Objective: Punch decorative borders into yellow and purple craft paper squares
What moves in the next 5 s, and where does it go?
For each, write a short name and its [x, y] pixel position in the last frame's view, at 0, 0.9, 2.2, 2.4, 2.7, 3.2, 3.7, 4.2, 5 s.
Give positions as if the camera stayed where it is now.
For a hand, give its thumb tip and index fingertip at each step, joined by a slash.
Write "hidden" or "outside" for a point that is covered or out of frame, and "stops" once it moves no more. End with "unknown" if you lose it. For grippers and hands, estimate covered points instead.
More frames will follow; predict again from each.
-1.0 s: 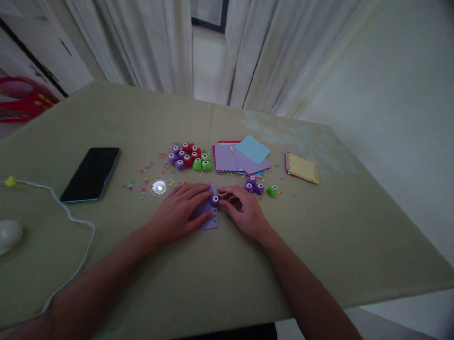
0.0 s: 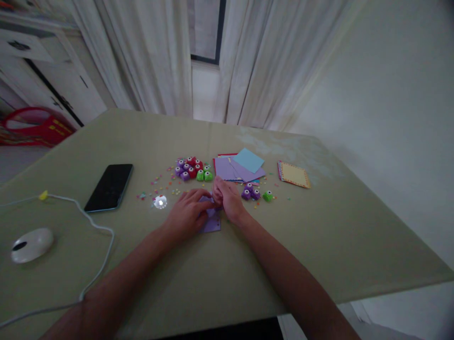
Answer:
purple paper square with punched edge: [209, 217] [207, 213] [215, 218] [217, 216] [215, 217] [214, 216] [213, 218] [213, 218] [212, 230]
purple craft punch: hidden [220, 195] hidden hidden [236, 191] stops
green craft punch: [207, 169] [207, 169] [207, 169] [207, 169] [207, 169] [212, 180] [220, 195] [229, 204] [229, 206]
left hand: [201, 211]/[218, 206] [205, 210]/[210, 191] [218, 222]/[221, 202] [219, 224]/[222, 201] [217, 225]/[221, 202] [217, 223]/[220, 200] [216, 224]/[219, 202] [217, 223]/[219, 200] [219, 231]/[221, 205]
right hand: [217, 173]/[221, 195] [219, 193]/[216, 189] [227, 182]/[225, 178] [223, 182]/[221, 178] [214, 166]/[203, 163] unknown

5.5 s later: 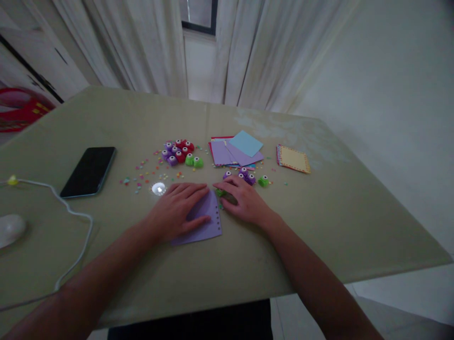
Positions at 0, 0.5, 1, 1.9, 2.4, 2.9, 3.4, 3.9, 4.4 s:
purple paper square with punched edge: [202, 215] [198, 207] [200, 208] [202, 208] stops
left hand: [209, 216]/[211, 191] [204, 207]/[202, 185] [205, 208]/[207, 189] [208, 212]/[207, 187] [209, 213]/[210, 188] stops

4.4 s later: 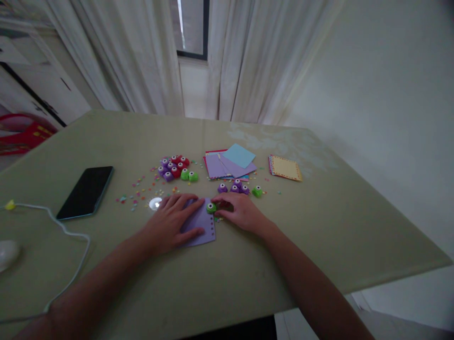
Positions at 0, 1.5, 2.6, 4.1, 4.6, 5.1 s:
green craft punch: [211, 208] [214, 209] [212, 212] [238, 194] stops
green craft punch: [194, 177] [194, 177] [194, 177] [194, 177] [197, 175] [223, 197]
left hand: [202, 229]/[205, 201] [203, 224]/[214, 205] [196, 214]/[211, 207] [203, 223]/[206, 200] [197, 227]/[205, 202] [201, 229]/[204, 201]
right hand: [215, 214]/[210, 203] [214, 214]/[208, 200] [219, 211]/[206, 208] [231, 192]/[230, 188] [193, 178]/[194, 173] [221, 202]/[217, 193]

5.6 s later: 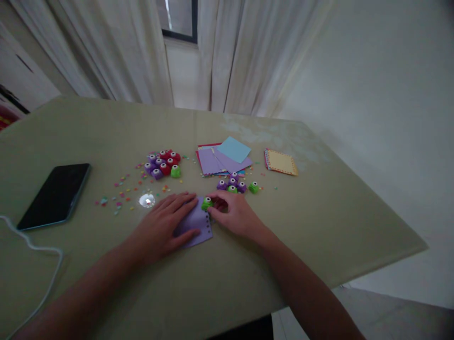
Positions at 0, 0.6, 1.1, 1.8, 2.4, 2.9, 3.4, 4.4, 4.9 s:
left hand: [197, 229]/[199, 200] [197, 228]/[199, 199] [197, 229]/[199, 200] [198, 230]/[201, 199] [198, 229]/[201, 200] [198, 229]/[200, 200] [195, 219]/[200, 198] [197, 223]/[202, 200] [197, 223]/[203, 199]

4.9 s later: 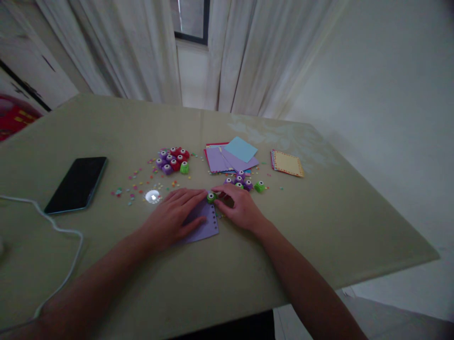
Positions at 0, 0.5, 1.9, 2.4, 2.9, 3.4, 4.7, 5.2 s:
green craft punch: [211, 198] [214, 199] hidden [212, 194] [225, 189] [235, 185] stops
green craft punch: [184, 167] [184, 167] [184, 167] [184, 167] [184, 167] [185, 167] [214, 192] [213, 192]
left hand: [204, 217]/[210, 195] [206, 216]/[214, 197] [187, 207]/[212, 197] [201, 210]/[204, 189] [204, 215]/[209, 195] [207, 219]/[208, 196] [201, 210]/[201, 189] [201, 210]/[202, 189]
right hand: [214, 201]/[210, 191] [214, 204]/[205, 190] [216, 202]/[204, 188] [215, 199]/[210, 193] [224, 192]/[219, 183] [184, 170]/[187, 161] [216, 196]/[213, 188] [214, 198]/[211, 189]

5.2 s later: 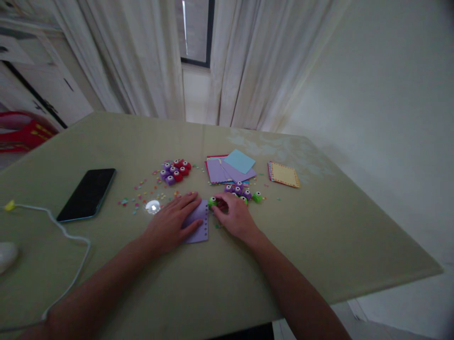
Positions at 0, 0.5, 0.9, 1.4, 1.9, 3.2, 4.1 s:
green craft punch: [212, 202] [209, 204] [209, 204] [209, 205] [211, 204] [213, 206] [227, 199]
left hand: [201, 220]/[201, 200] [202, 225]/[204, 201] [202, 225]/[203, 201] [202, 225]/[203, 202] [204, 220]/[209, 199] [195, 214]/[210, 203] [202, 221]/[200, 207]
right hand: [213, 208]/[211, 200] [211, 208]/[208, 201] [211, 209]/[208, 201] [211, 209]/[208, 202] [214, 208]/[209, 196] [214, 206]/[206, 199] [224, 197]/[219, 194]

